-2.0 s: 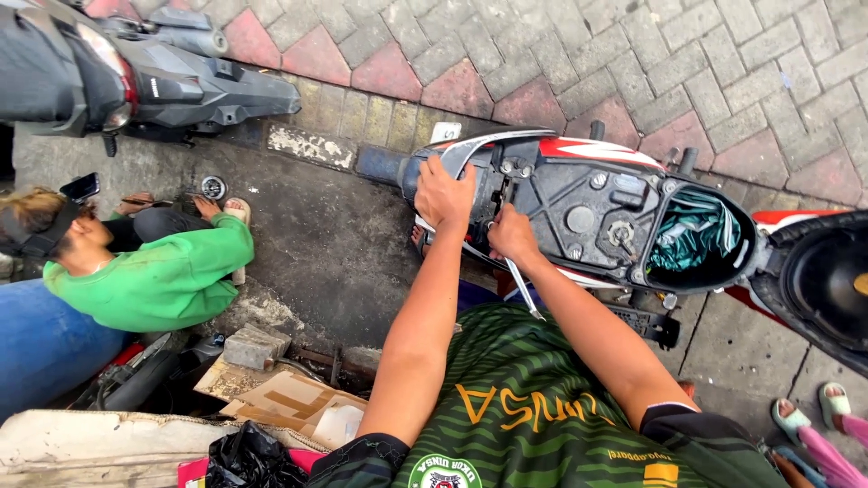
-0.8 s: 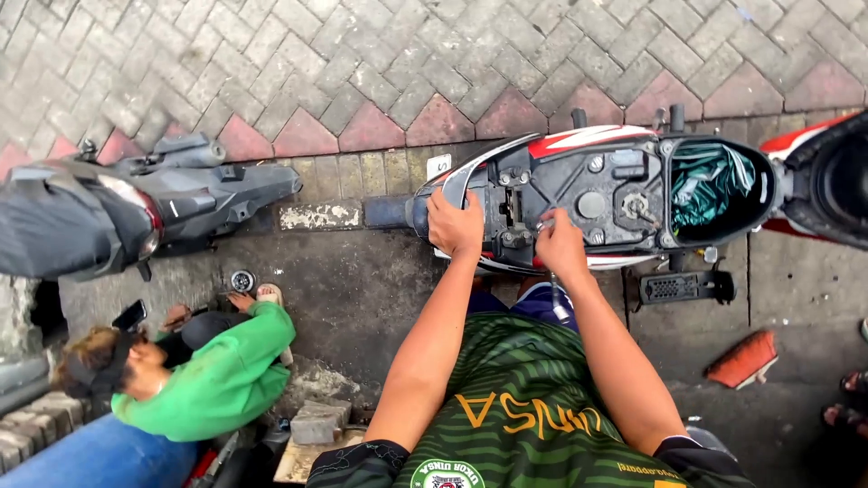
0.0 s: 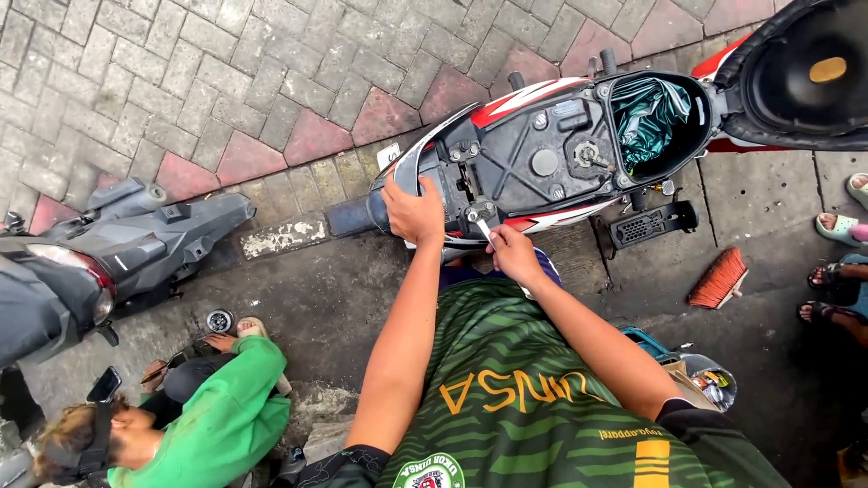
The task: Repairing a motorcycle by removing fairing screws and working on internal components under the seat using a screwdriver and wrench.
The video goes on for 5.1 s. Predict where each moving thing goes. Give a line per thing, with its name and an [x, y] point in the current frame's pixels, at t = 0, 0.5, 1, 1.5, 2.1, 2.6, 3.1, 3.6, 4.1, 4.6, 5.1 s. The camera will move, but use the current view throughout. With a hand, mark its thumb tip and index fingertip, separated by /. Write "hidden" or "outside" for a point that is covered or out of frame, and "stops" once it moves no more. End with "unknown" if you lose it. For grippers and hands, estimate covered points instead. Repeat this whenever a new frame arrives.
silver ring wrench: [500, 253] [499, 254] [524, 200] [519, 209] [492, 221] [499, 229] [515, 256] [503, 261] [497, 257] stops
right hand: [492, 234]/[485, 237] [489, 229]/[481, 239] [497, 204]/[501, 208] [490, 213]/[504, 208] [470, 212]/[479, 209] [472, 213]/[484, 201] [505, 230]/[498, 211] [494, 223]/[488, 207] [489, 231]/[490, 211] stops

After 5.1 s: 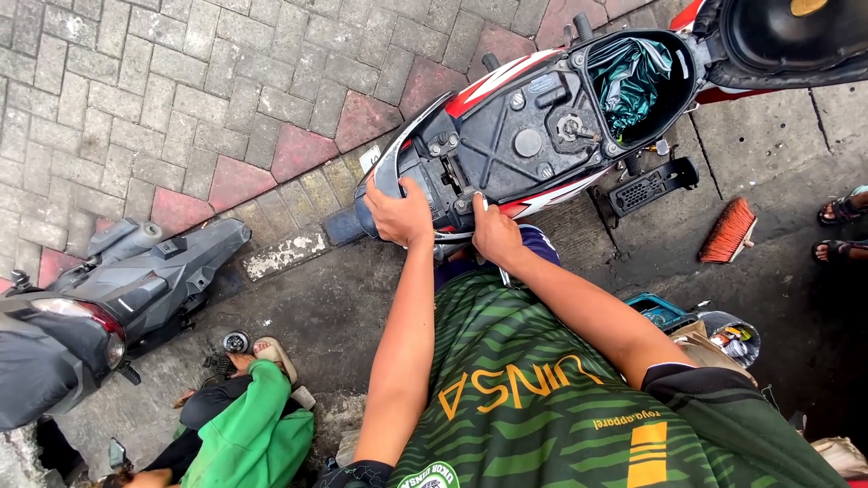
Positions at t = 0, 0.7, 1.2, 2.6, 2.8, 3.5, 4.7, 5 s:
silver ring wrench: [495, 241] [497, 239] [506, 234] [553, 178] [544, 204] [512, 228] [505, 224] [521, 209]
right hand: [485, 224]/[479, 195] [488, 226]/[478, 196] [491, 220]/[475, 196] [523, 179]/[505, 175] [519, 197]/[503, 196] [486, 202]/[477, 195] [486, 208]/[480, 204] [493, 202]/[481, 198]

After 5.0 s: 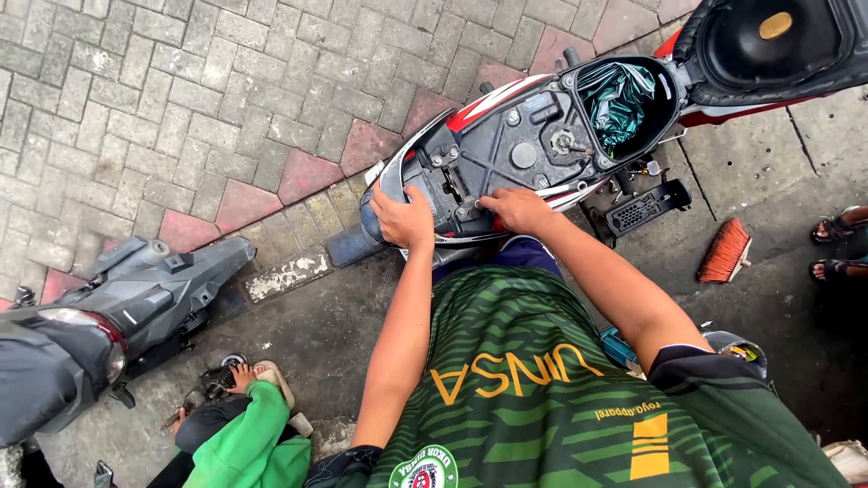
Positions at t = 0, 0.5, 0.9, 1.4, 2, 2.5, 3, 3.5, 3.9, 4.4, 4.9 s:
silver ring wrench: [521, 214] [507, 229] [502, 249] [501, 232] [516, 229] [504, 242] [508, 229] [521, 190] [507, 161] [510, 232] [500, 236]
left hand: [407, 193]/[380, 183] [408, 197]/[380, 186] [407, 197]/[378, 186] [415, 214]/[373, 189] stops
right hand: [494, 207]/[482, 204] [483, 208]/[481, 204] [475, 212]/[473, 209] [477, 208]/[477, 205] [489, 198]/[484, 195] [475, 208]/[475, 208] [478, 206]/[477, 204] [483, 199]/[477, 204] [484, 198]/[483, 201] [482, 205]/[483, 198] [473, 212]/[477, 207]

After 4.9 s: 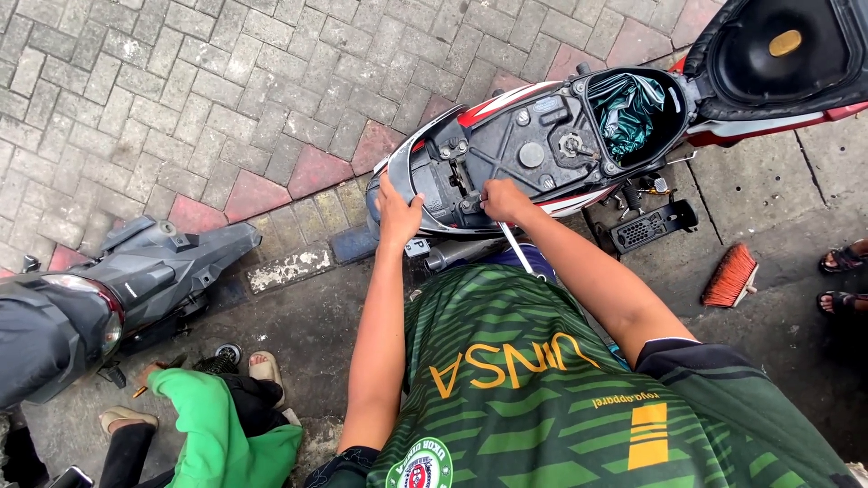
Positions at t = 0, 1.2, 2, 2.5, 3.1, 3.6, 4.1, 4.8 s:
silver ring wrench: [506, 232] [508, 219] [526, 165] [522, 200] [515, 238] [537, 186] [522, 149] [515, 237]
right hand: [481, 205]/[485, 201] [486, 205]/[485, 202] [489, 197]/[488, 202] [491, 191]/[491, 189] [482, 208]/[485, 204] [488, 201]/[488, 204] [495, 189]/[496, 193] [482, 208]/[484, 203]

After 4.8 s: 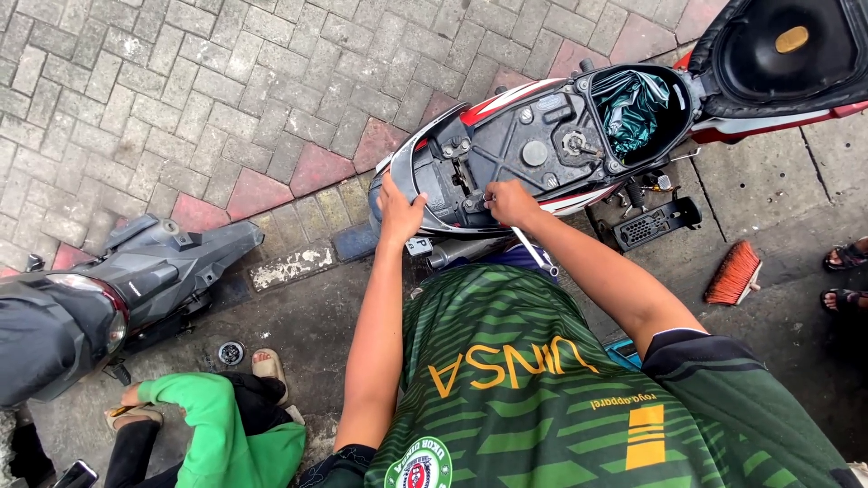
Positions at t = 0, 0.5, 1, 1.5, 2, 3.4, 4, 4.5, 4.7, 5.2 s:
silver ring wrench: [519, 235] [521, 213] [492, 141] [534, 211] [524, 228] [517, 228] [497, 151] [444, 152] [447, 152] [507, 146]
right hand: [486, 206]/[488, 201] [488, 205]/[486, 205] [482, 196]/[488, 197] [514, 178]/[508, 169] [530, 192]/[531, 184] [483, 207]/[483, 215] [465, 206]/[475, 196] [463, 205]/[468, 197] [463, 205]/[466, 200] [468, 193]/[467, 180]

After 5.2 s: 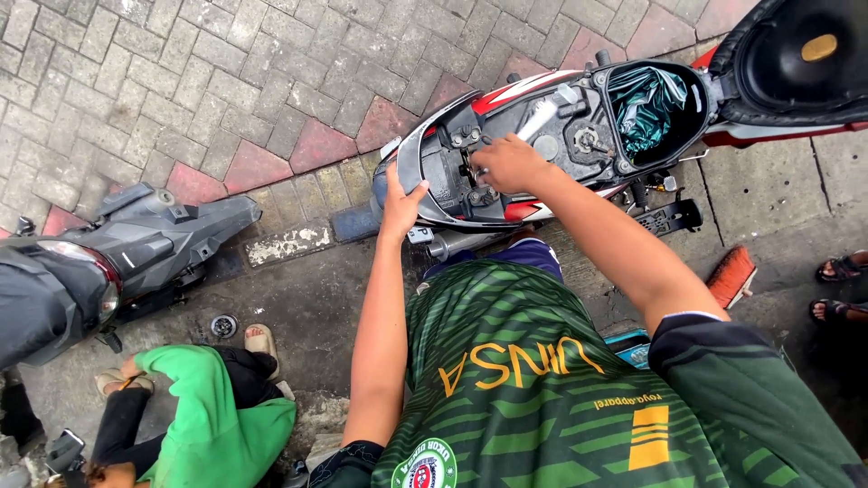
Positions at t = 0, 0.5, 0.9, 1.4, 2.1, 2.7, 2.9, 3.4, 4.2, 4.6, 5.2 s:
silver ring wrench: [522, 136] [527, 232] [521, 217] [530, 197] [534, 152] [493, 132] [494, 132] [547, 172] [528, 198] [526, 196] [482, 133]
left hand: [426, 179]/[403, 157] [424, 179]/[401, 158] [426, 179]/[402, 158] [428, 178]/[401, 160] [426, 186]/[405, 194] [426, 185]/[402, 196] [428, 184]/[400, 195] stops
right hand: [478, 182]/[478, 169] [499, 189]/[504, 188] [492, 191]/[498, 189] [496, 191]/[497, 185] [499, 190]/[490, 191] [489, 186]/[491, 190] [487, 186]/[490, 190] [511, 162]/[513, 153] [492, 192]/[496, 187] [490, 193]/[492, 191] [484, 187]/[488, 189]

